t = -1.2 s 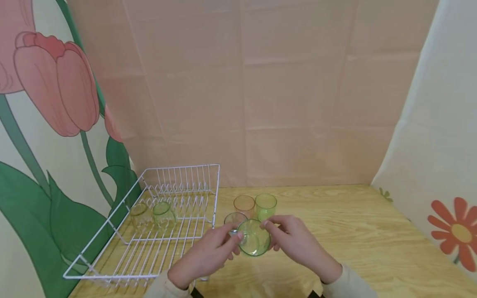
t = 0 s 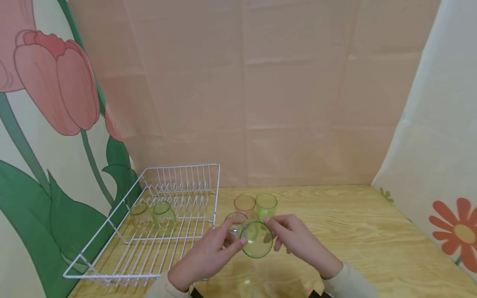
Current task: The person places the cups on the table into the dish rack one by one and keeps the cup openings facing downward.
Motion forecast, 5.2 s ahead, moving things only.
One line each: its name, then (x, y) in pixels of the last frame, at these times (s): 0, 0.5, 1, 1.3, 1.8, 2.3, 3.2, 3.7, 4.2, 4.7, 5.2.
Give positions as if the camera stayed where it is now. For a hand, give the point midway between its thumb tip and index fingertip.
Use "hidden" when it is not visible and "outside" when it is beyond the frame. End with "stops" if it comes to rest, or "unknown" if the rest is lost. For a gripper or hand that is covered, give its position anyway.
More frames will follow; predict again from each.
right hand: (279, 229) (276, 224) (276, 225) (275, 225) (274, 227) (273, 226) (272, 229) (273, 226) (270, 230) (267, 233) (265, 234)

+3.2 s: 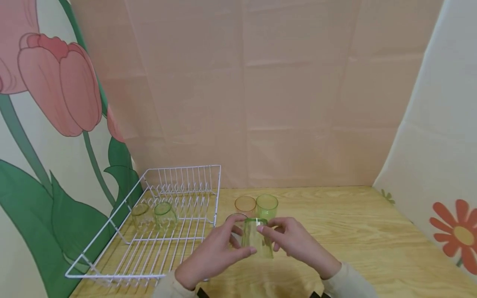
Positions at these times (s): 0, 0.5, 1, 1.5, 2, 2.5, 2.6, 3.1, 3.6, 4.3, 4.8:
green transparent cup: (257, 238) (257, 238) (254, 240) (253, 241) (250, 241) (250, 242) (248, 241) (237, 235) (216, 221) (194, 212) (193, 215)
left hand: (265, 233) (264, 229) (262, 227) (264, 229) (264, 231) (265, 233) (263, 232) (249, 228) (226, 212) (205, 206) (203, 213)
right hand: (273, 230) (273, 227) (270, 231) (267, 234) (265, 235) (265, 238) (264, 239) (265, 244) (267, 244) (266, 246) (265, 248)

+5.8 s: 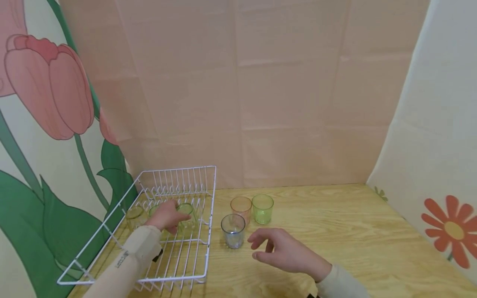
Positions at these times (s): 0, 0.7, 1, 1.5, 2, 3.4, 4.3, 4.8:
blue transparent cup: (233, 231) (233, 231) (233, 231) (233, 231) (233, 231) (237, 236) (246, 239) (246, 241)
left hand: (196, 212) (196, 204) (207, 210) (235, 241) (242, 239) (241, 233) (243, 228) (248, 229)
right hand: (262, 249) (264, 241) (263, 233) (259, 226) (255, 226) (257, 233) (266, 230) (267, 233)

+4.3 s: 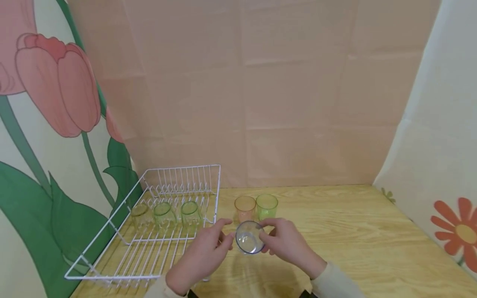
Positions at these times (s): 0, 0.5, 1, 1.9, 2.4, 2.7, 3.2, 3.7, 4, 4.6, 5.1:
left hand: (247, 227) (252, 228) (255, 229) (257, 234) (259, 239) (259, 243) (260, 245) (258, 235) (257, 234) (259, 236) (260, 238)

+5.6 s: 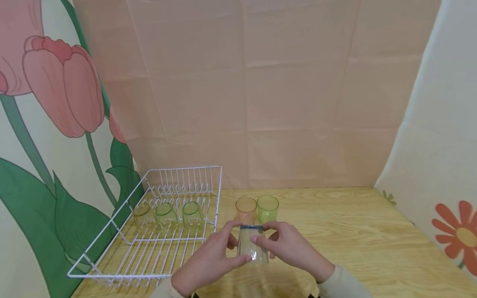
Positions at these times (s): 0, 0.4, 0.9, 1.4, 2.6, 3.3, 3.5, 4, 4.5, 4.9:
blue transparent cup: (253, 244) (251, 245) (251, 246) (250, 247) (249, 247) (238, 242) (225, 235) (186, 219) (154, 218) (144, 227)
left hand: (261, 240) (259, 237) (258, 236) (259, 239) (261, 242) (249, 235) (235, 227) (196, 210) (162, 212) (153, 224)

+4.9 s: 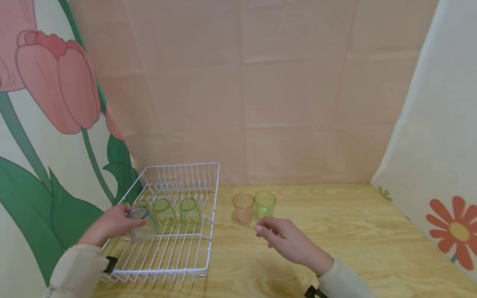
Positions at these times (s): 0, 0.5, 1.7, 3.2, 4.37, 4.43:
blue transparent cup: (142, 223) (139, 234) (136, 233) (133, 231) stops
left hand: (151, 220) (146, 232) (146, 221) (196, 211) (214, 223) (219, 225)
right hand: (267, 230) (267, 231) (266, 235) (267, 236) (280, 218) (281, 217)

